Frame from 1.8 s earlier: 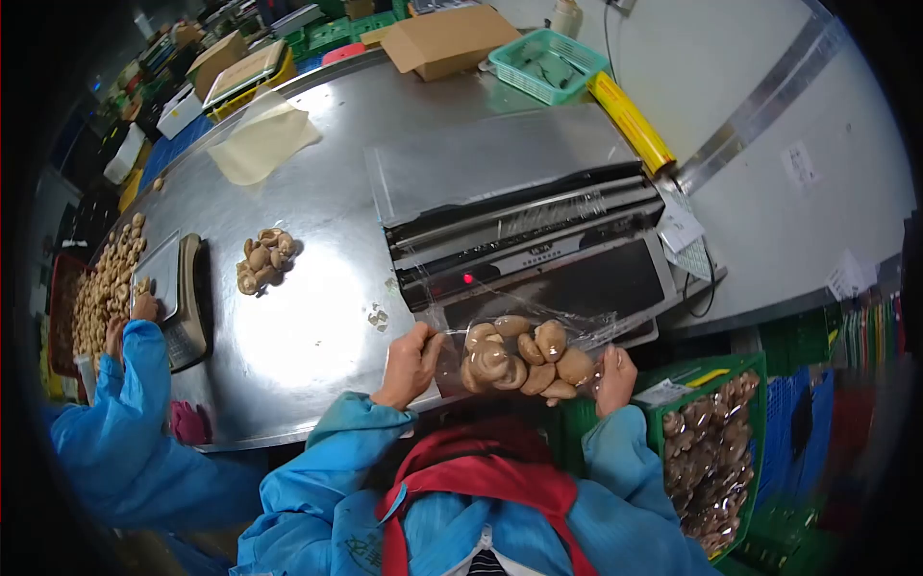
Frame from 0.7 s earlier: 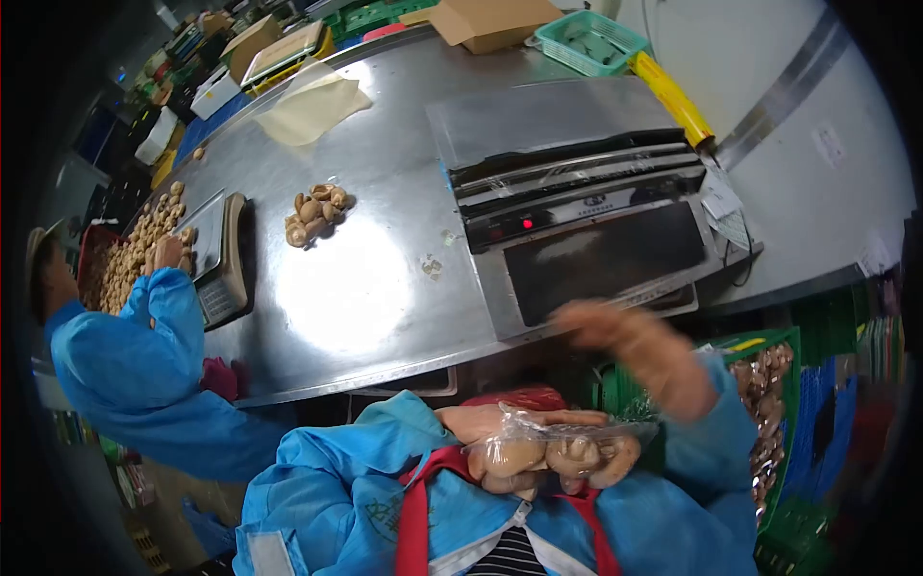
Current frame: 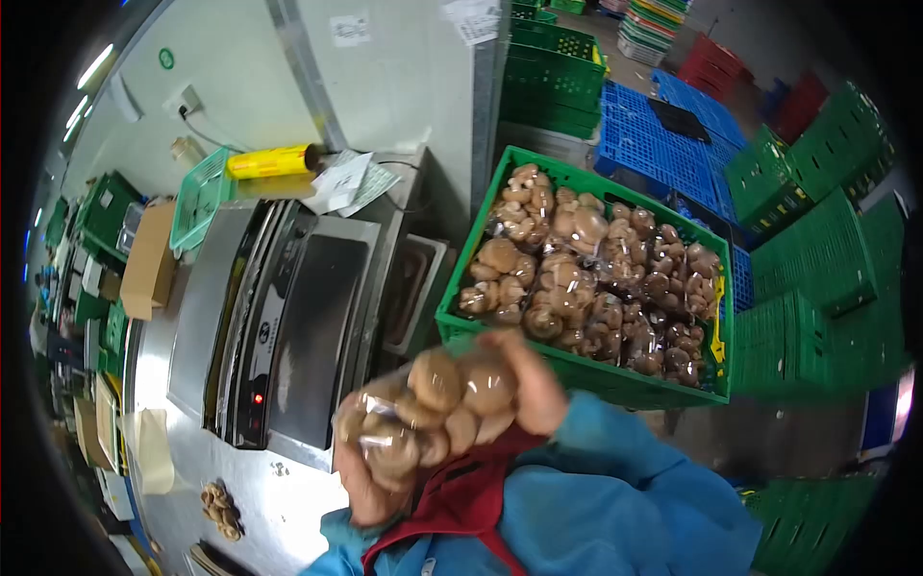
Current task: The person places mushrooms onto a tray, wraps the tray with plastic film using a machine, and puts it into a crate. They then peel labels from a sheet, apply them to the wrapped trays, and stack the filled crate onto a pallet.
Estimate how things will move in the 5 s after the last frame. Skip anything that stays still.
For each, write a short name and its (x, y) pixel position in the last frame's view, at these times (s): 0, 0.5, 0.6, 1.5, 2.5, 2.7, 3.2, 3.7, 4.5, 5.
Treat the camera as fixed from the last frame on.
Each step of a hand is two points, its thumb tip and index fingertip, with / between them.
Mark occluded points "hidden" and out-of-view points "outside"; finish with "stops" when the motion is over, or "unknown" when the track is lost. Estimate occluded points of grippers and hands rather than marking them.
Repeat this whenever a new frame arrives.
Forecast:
clear tray of mushrooms: (430, 408) (630, 318) (610, 323) hidden hidden hidden hidden hidden hidden hidden
clear tray of mushrooms: (221, 510) (221, 510) (221, 510) (221, 510) (166, 461) (172, 375) (180, 334) (180, 334) (178, 336) (277, 375)
clear plastic wrapping film: (217, 344) (217, 344) (217, 344) (217, 344) (217, 344) (217, 344) (197, 341) (141, 345) (156, 334) (187, 348)
left hand: (339, 439)/(371, 396) (585, 319)/(594, 278) (576, 314)/(585, 275) (201, 499)/(194, 497) (156, 490)/(163, 477) (150, 404)/(160, 395) (204, 430)/(197, 409) (175, 436)/(179, 436) (178, 370)/(177, 359) (278, 422)/(289, 412)
right hand: (508, 337)/(473, 346) (657, 265)/(651, 267) (624, 271)/(621, 267) (353, 386)/(339, 368) (167, 442)/(153, 422) (172, 347)/(167, 331) (249, 246)/(232, 265) (210, 239)/(210, 240) (206, 284)/(200, 286) (291, 305)/(297, 319)

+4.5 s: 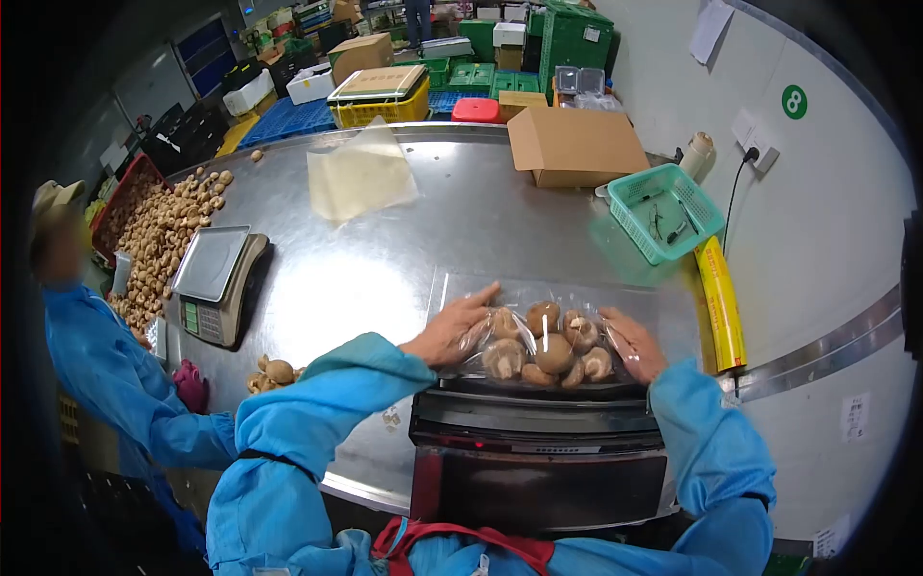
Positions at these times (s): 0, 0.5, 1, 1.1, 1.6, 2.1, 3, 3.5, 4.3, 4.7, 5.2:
clear tray of mushrooms: (545, 346) (522, 503) (511, 501) (499, 518) (499, 544) outside hidden outside hidden hidden hidden
clear plastic wrapping film: (545, 328) (547, 429) (536, 438) stops
left hand: (489, 321)/(502, 304) (460, 479)/(474, 482) (446, 460)/(447, 472) (432, 467)/(429, 476) (476, 498)/(478, 491) outside outside outside outside (336, 486)/(338, 469) (249, 360)/(263, 364)
right hand: (608, 335)/(602, 319) (598, 484)/(582, 484) (603, 490)/(590, 504) (596, 521)/(580, 533) (521, 538)/(518, 528) outside outside unknown

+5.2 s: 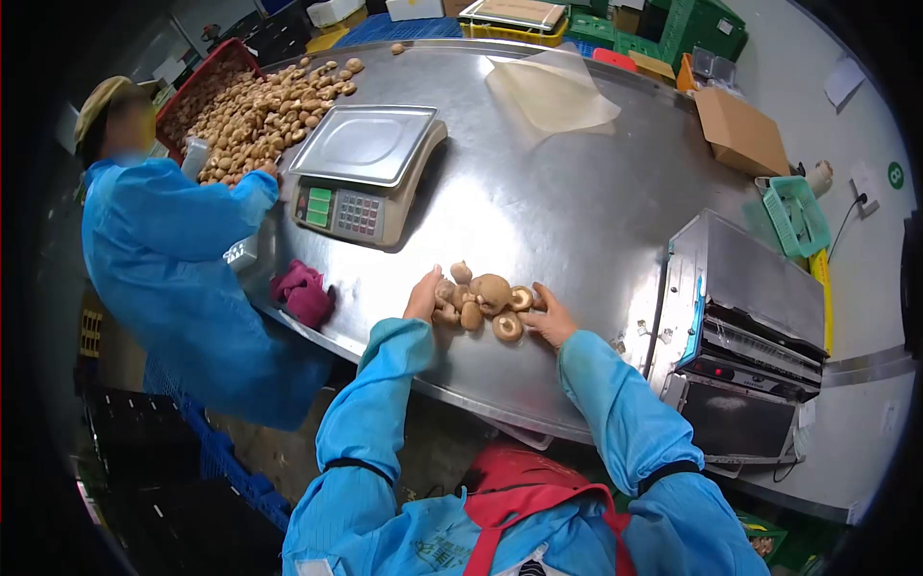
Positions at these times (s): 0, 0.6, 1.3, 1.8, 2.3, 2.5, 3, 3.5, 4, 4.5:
clear tray of mushrooms: (486, 301) (704, 262) (761, 289) (761, 289) (761, 289) (761, 289) (779, 319) (732, 418) (725, 434) (702, 452)
clear plastic wrapping film: (762, 353) (762, 353) (772, 348) (771, 349) (822, 250) (761, 258) (769, 316) (757, 355) stops
left hand: (434, 266)/(443, 272) (685, 215)/(683, 228) (728, 322)/(745, 314) (749, 330)/(748, 331) (803, 212)/(825, 206) (733, 226)/(756, 218) (767, 279)/(762, 288) (702, 390)/(707, 397) (697, 392)/(688, 405) (705, 405)/(697, 401)
right hand: (521, 313)/(537, 286) (760, 276)/(754, 257) (815, 368)/(814, 351) (816, 351)/(818, 350) (858, 285)/(861, 268) (811, 272)/(803, 253) (818, 318)/(805, 322) (779, 412)/(763, 417) (767, 448)/(758, 455) (715, 457)/(709, 452)

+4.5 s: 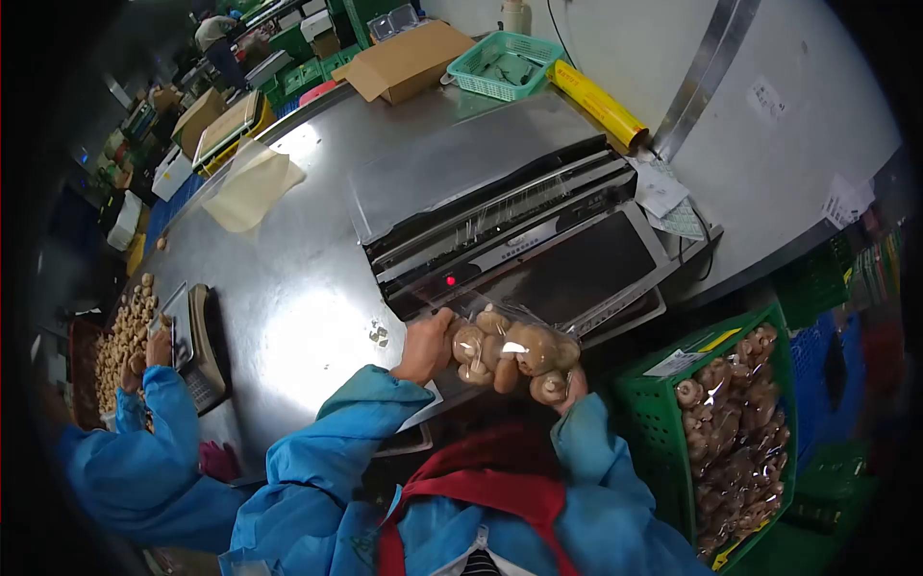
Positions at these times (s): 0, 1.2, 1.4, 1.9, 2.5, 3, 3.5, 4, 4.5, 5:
clear tray of mushrooms: (512, 356) (402, 538) (446, 535) (662, 514) (752, 563) (751, 553) (757, 545) hidden hidden hidden
left hand: (459, 320)/(449, 323) (441, 525)/(493, 508) (423, 487)/(486, 477) (623, 458)/(643, 452) (715, 538)/(739, 524) (716, 535)/(739, 524) (745, 520)/(765, 508) (673, 231)/(692, 209) (664, 197)/(678, 191) (702, 176)/(700, 172)
right hand: (551, 342)/(542, 342) (447, 574)/(404, 488) (494, 569)/(475, 501) (672, 551)/(690, 488) (739, 557)/(748, 559) (718, 550)/(742, 543) (746, 519)/(764, 510) (768, 462)/(773, 452) (761, 436)/(765, 426) (761, 452)/(766, 441)

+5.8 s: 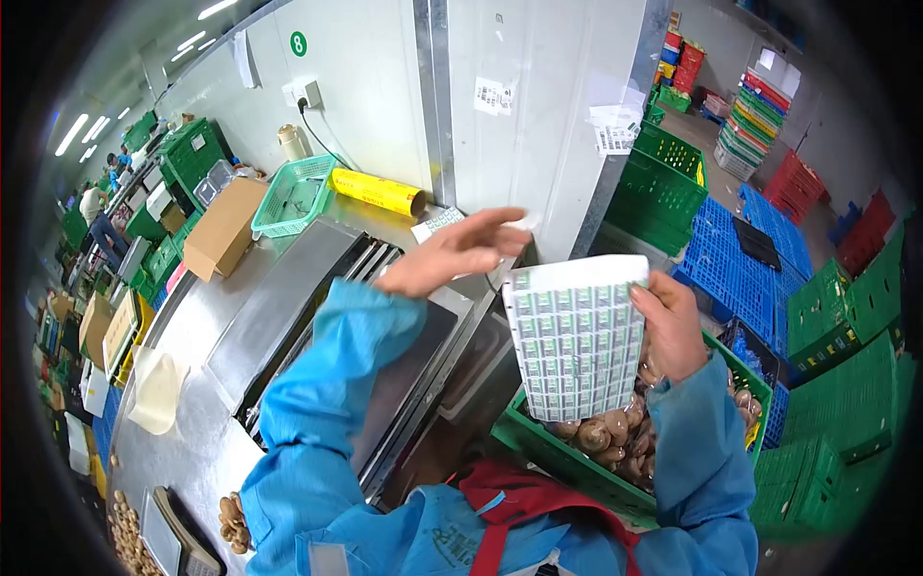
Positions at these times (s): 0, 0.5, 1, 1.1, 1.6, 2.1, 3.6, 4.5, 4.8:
sheet of green and white labels: (577, 338) (533, 347) (517, 401) (501, 406) (539, 354) (511, 390) (510, 374) (562, 294) (569, 298)
small green and white label: hidden hidden hidden hidden (603, 328) (589, 351) (634, 298) hidden hidden
left hand: (505, 271)/(523, 226) (515, 296)/(519, 298) (539, 342)/(548, 343) (545, 346)/(559, 349) (502, 302)/(534, 294) (523, 334)/(528, 322) (514, 338)/(518, 318) (538, 378)/(525, 326) (556, 369)/(557, 365)
right hand: (631, 293)/(619, 295) (662, 335)/(647, 314) (591, 358)/(570, 304) (577, 366)/(550, 334) (604, 319)/(603, 323) (599, 352)/(604, 346) (637, 289)/(641, 285) (657, 345)/(656, 341) (652, 345)/(652, 343)

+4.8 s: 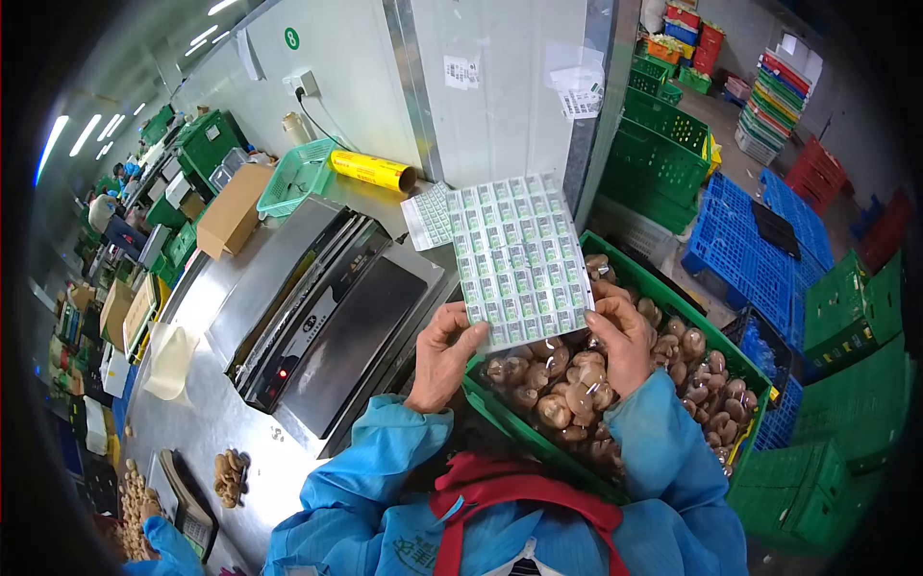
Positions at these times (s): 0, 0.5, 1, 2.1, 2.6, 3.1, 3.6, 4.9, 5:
sheet of green and white labels: (519, 262) (515, 260) (521, 298) (542, 368) (541, 370) (555, 377) (559, 397) (547, 403) (549, 402)
small green and white label: hidden hidden hidden (491, 319) (489, 321) (508, 324) (555, 331) (646, 302) (647, 305)
small green and white label: hidden hidden hidden (512, 323) (509, 324) (528, 327) (568, 340) (662, 296) (666, 294)
left hand: (482, 329)/(487, 327) (477, 323)/(481, 326) (479, 335)/(477, 324) (504, 330)/(495, 299) (506, 331)/(508, 328) (525, 338)/(533, 329) (562, 349)/(562, 350) (524, 380)/(529, 358) (525, 381)/(529, 357)
right hand: (593, 312)/(594, 310) (581, 320)/(577, 317) (580, 316)/(578, 310) (593, 345)/(597, 344) (596, 339)/(595, 340) (611, 343)/(608, 345) (574, 326)/(566, 308) (650, 301)/(650, 299) (666, 295)/(664, 290)

